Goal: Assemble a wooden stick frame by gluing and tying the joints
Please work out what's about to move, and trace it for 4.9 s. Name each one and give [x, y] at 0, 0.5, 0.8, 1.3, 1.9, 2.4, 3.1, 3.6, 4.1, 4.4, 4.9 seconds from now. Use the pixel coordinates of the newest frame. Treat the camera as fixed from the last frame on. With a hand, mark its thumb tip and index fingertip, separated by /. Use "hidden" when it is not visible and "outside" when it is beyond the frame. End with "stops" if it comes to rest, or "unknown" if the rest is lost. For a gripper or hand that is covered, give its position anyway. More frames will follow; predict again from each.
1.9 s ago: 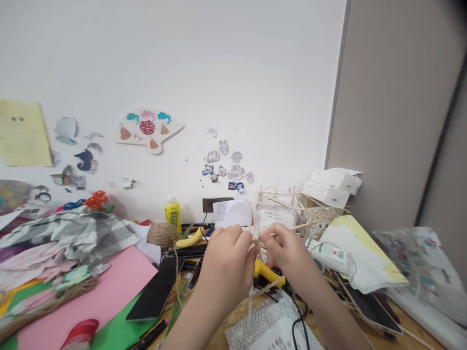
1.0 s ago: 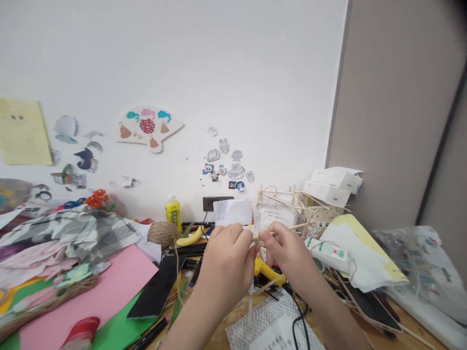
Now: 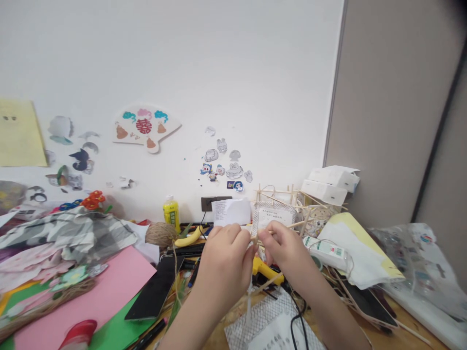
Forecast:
square wooden stick frame: [272, 254] [273, 253] [271, 253] [271, 254] [270, 250] [269, 246] [258, 216] [225, 190] [227, 192] [227, 192] [226, 195]
left hand: [248, 243]/[247, 258] [247, 244]/[248, 258] [247, 244]/[248, 259] [246, 243]/[247, 256] [240, 237]/[243, 251] [236, 235]/[242, 246] [211, 219]/[216, 225] [170, 213]/[178, 217] [173, 214]/[181, 217] stops
right hand: [256, 228]/[267, 245] [256, 228]/[266, 245] [256, 227]/[266, 246] [253, 229]/[264, 246] [253, 233]/[255, 225] [244, 245]/[244, 222] [264, 230]/[263, 220] [251, 235]/[253, 226] [235, 241]/[236, 238] [232, 242]/[233, 239] [227, 261]/[225, 248]

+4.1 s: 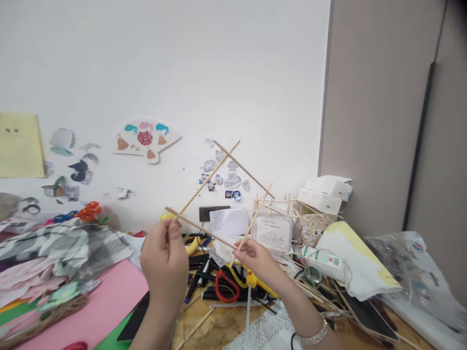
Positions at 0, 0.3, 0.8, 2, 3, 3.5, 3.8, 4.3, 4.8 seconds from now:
square wooden stick frame: [226, 202] [226, 202] [225, 206] [232, 215] [233, 220] [252, 209] [250, 211] [255, 210] [248, 208]
left hand: [175, 226]/[182, 228] [175, 225]/[181, 229] [176, 226]/[183, 228] [185, 222]/[191, 228] [188, 222]/[193, 227] [210, 223]/[207, 217] [227, 232]/[228, 242] [196, 221]/[200, 230] [243, 244]/[241, 256]
right hand: [234, 252]/[234, 249] [231, 253]/[232, 250] [226, 273]/[224, 260] [237, 263]/[239, 260] [236, 266]/[236, 262] [239, 251]/[239, 250] [237, 251]/[237, 250] [242, 247]/[242, 246] [237, 249]/[235, 249]

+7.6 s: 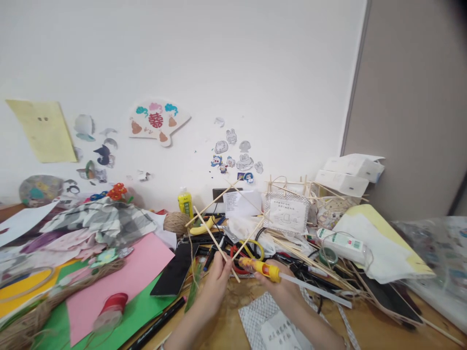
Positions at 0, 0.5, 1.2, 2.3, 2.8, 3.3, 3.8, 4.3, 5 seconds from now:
square wooden stick frame: [231, 221] [231, 221] [232, 221] [229, 219] [236, 221] [243, 226] [244, 224] [246, 224] [244, 219]
yellow hot glue gun: [266, 270] [266, 270] [266, 270] [292, 282] stops
left hand: [232, 258]/[231, 265] [233, 258]/[232, 261] [233, 258]/[231, 264] [231, 257]/[230, 263] [238, 260]/[236, 258] [239, 262]/[235, 265] [238, 266]/[235, 268] [241, 265]/[235, 269] [242, 264]/[236, 265]
right hand: [256, 271]/[257, 272] [256, 270]/[257, 272] [256, 270]/[263, 278] [248, 279]/[246, 274] [245, 276]/[242, 279] [247, 274]/[243, 280] [248, 274]/[244, 280] [249, 274]/[245, 280] [253, 271]/[249, 276]

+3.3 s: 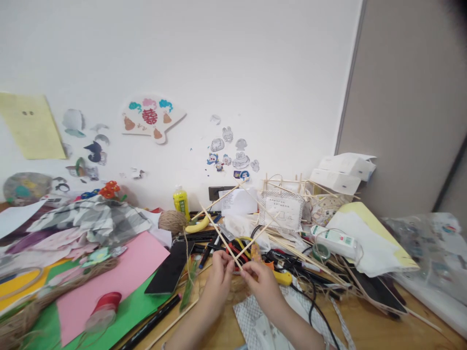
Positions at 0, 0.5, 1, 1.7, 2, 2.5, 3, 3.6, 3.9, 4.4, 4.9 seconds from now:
left hand: [234, 260]/[230, 263] [233, 263]/[230, 265] [236, 262]/[230, 266] [237, 261]/[231, 262] [240, 264]/[239, 263] [241, 263]/[240, 273] [240, 264]/[239, 276] stops
right hand: [242, 271]/[238, 277] [243, 271]/[239, 277] [244, 271]/[240, 277] [248, 268]/[244, 272] [250, 267]/[246, 273] [250, 266]/[247, 272] [251, 266]/[246, 272] [251, 266]/[248, 273] [251, 267]/[245, 266] [251, 264]/[248, 271] [250, 265]/[249, 273]

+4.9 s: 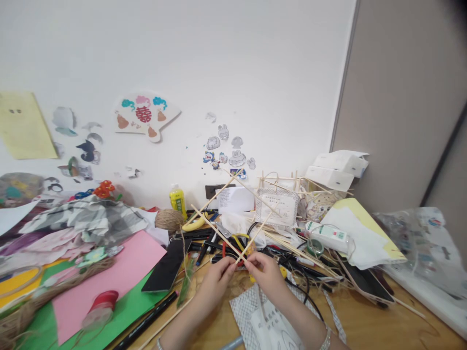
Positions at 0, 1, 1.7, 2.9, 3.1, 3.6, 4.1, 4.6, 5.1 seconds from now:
left hand: [237, 263]/[237, 274] [238, 263]/[239, 272] [237, 260]/[241, 268] stops
right hand: [246, 261]/[245, 269] [246, 262]/[245, 271] [246, 262]/[244, 268] [246, 262]/[244, 268] [246, 263]/[243, 266] [244, 264]/[243, 269] [243, 262]/[243, 254] [245, 263]/[245, 248] [241, 268]/[240, 255]

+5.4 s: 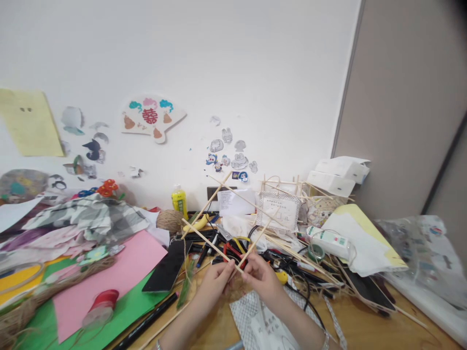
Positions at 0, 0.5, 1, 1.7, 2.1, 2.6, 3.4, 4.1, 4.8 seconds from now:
square wooden stick frame: [231, 223] [232, 222] [232, 225] [233, 227] [231, 226] [230, 224] [232, 225] [253, 218] [251, 217]
left hand: [238, 260]/[230, 286] [237, 260]/[230, 285] [237, 261]/[232, 284] [236, 260]/[233, 283] [236, 261]/[232, 283] [239, 263]/[235, 281] [235, 262]/[238, 275] [218, 250]/[220, 250] [209, 244]/[208, 240]
right hand: [241, 273]/[241, 259] [241, 273]/[240, 261] [241, 275]/[240, 265] [239, 276]/[240, 267] [240, 274]/[239, 265] [241, 273]/[239, 266] [240, 271]/[241, 264] [249, 261]/[251, 254] [249, 261]/[250, 253]

